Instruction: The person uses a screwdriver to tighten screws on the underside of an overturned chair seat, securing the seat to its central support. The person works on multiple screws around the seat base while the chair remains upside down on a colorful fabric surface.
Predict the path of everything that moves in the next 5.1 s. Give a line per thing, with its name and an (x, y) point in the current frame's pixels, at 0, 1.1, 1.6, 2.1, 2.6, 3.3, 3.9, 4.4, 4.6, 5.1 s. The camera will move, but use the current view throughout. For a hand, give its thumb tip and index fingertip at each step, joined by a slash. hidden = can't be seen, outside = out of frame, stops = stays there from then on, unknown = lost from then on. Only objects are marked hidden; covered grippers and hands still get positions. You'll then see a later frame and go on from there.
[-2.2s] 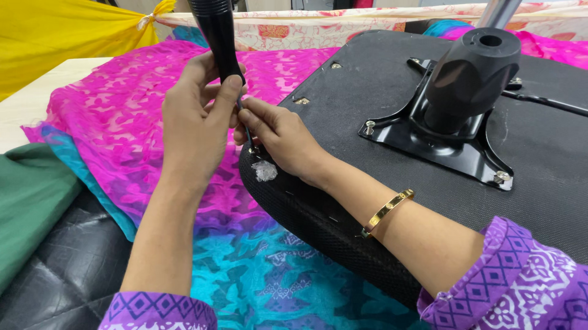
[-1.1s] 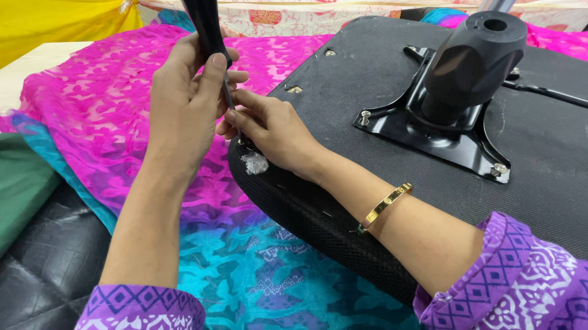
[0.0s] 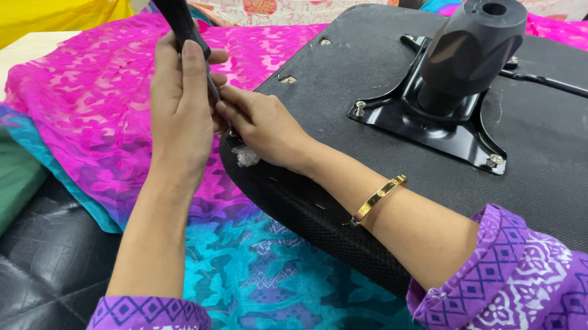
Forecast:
black-handled screwdriver: (191, 41) (177, 48) (190, 45) (192, 45) (190, 46) (208, 41) (192, 41) (189, 49) (181, 53) (172, 60)
left hand: (192, 49)/(199, 41) (206, 48)/(165, 48) (213, 38)/(184, 30) (202, 46)/(197, 32) (207, 44)/(191, 28) (235, 42)/(198, 38) (202, 40)/(185, 10) (214, 44)/(165, 30) (205, 45)/(142, 35) (195, 52)/(172, 34)
right hand: (219, 106)/(218, 110) (222, 111)/(210, 96) (225, 110)/(213, 93) (217, 107)/(211, 108) (222, 112)/(214, 100) (228, 115)/(220, 104) (221, 111)/(217, 120) (227, 113)/(211, 97) (228, 118)/(215, 106) (220, 115)/(209, 107)

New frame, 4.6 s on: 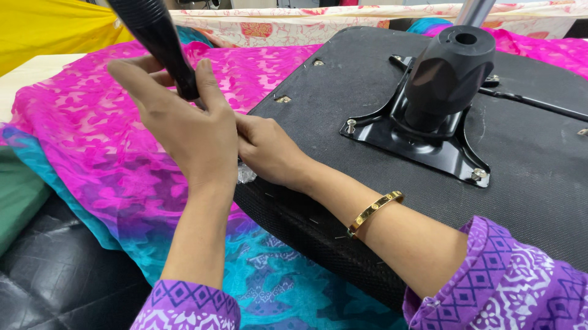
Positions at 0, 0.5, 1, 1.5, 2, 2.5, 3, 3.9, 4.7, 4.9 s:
black-handled screwdriver: (181, 73) (172, 80) (201, 59) (213, 58) (225, 50) (216, 64) (189, 75) (210, 68) (219, 67) (218, 65)
left hand: (204, 67)/(145, 59) (195, 74)/(173, 56) (208, 59)/(182, 19) (231, 63)/(186, 45) (233, 69)/(224, 38) (233, 72)/(205, 55) (216, 72)/(179, 69) (235, 74)/(200, 69) (223, 91)/(203, 91) (226, 92)/(208, 96)
right hand: (225, 134)/(213, 122) (217, 131)/(207, 123) (227, 136)/(219, 134) (210, 72)/outside outside outside outside (168, 23)/outside (213, 90)/(210, 63) (228, 100)/(216, 76)

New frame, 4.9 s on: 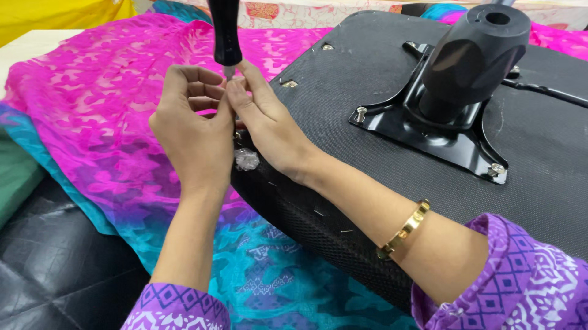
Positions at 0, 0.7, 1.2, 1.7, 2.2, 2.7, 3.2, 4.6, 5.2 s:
black-handled screwdriver: (227, 46) (215, 48) (224, 43) (220, 43) (219, 42) (223, 44) (206, 63) (261, 37) (240, 37)
left hand: (234, 76)/(215, 79) (239, 81)/(215, 88) (228, 79)/(221, 55) (237, 81)/(221, 68) (237, 90)/(220, 84) (237, 86)/(234, 61) (247, 90)/(223, 84) (240, 92)/(230, 87) (248, 132)/(247, 123)
right hand: (236, 84)/(224, 58) (225, 113)/(228, 106) (230, 108)/(224, 105) (228, 114)/(227, 103) (224, 116)/(227, 106) (230, 113)/(221, 100) (227, 121)/(226, 117) (242, 99)/(236, 89) (267, 86)/(259, 104)

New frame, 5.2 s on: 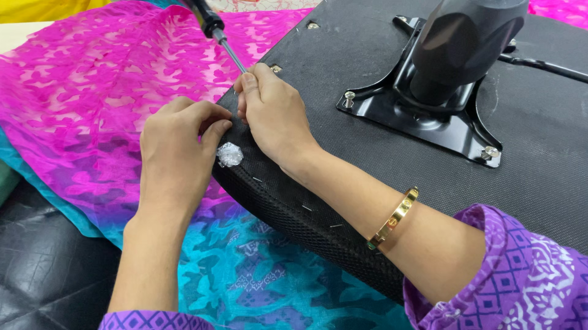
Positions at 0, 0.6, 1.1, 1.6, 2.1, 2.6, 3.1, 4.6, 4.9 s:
black-handled screwdriver: (209, 20) (204, 57) (206, 65) (205, 67) (205, 71) stops
left hand: (226, 125)/(224, 115) (218, 130)/(229, 118) (229, 120)/(210, 123) (214, 107)/(206, 118) (216, 123)/(223, 113) (225, 118)/(205, 124) (214, 106)/(207, 119) (229, 108)/(211, 120) (222, 115)/(192, 118)
right hand: (244, 74)/(237, 93) (251, 77)/(246, 98) (253, 79)/(248, 102) stops

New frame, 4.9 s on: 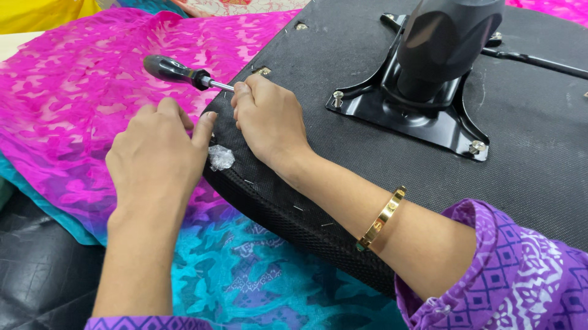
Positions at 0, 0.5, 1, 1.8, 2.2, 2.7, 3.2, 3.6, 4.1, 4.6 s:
black-handled screwdriver: (193, 77) (195, 78) (197, 78) (222, 84) (236, 86) stops
left hand: (211, 119)/(182, 123) (215, 126)/(194, 129) (218, 114)/(202, 109) (216, 121)/(193, 132) (210, 109)/(206, 138) (219, 129)/(220, 121) (211, 106)/(189, 122) (216, 120)/(230, 107) (221, 111)/(203, 114) (218, 124)/(213, 116)
right hand: (239, 82)/(238, 106) (239, 81)/(238, 105) (241, 81)/(239, 106) (267, 88)/(261, 114) (280, 94)/(275, 118) stops

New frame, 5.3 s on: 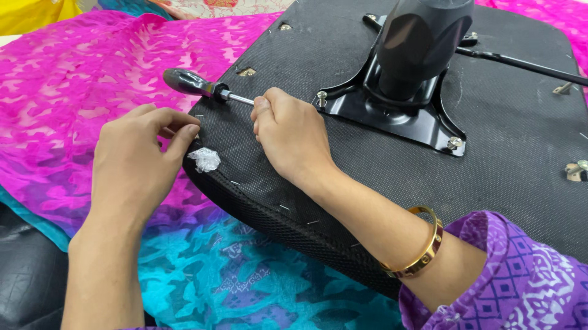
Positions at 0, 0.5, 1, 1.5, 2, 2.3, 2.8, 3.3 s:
black-handled screwdriver: (213, 90) (213, 89) (214, 90) (212, 92) (212, 91) (219, 85) (268, 92) (256, 95)
left hand: (195, 128)/(189, 120) (189, 116)/(180, 119) (187, 117)/(175, 126) (182, 121)/(177, 109) (198, 120)/(177, 129) (181, 105)/(155, 102) (275, 175)/(243, 136) (294, 210)/(279, 173)
right hand: (260, 96)/(258, 121) (260, 97)/(258, 120) (261, 96)/(259, 120) (260, 98)/(258, 122) (260, 97)/(258, 123) (267, 92)/(261, 119) (321, 113)/(312, 130) (227, 158)/(228, 132)

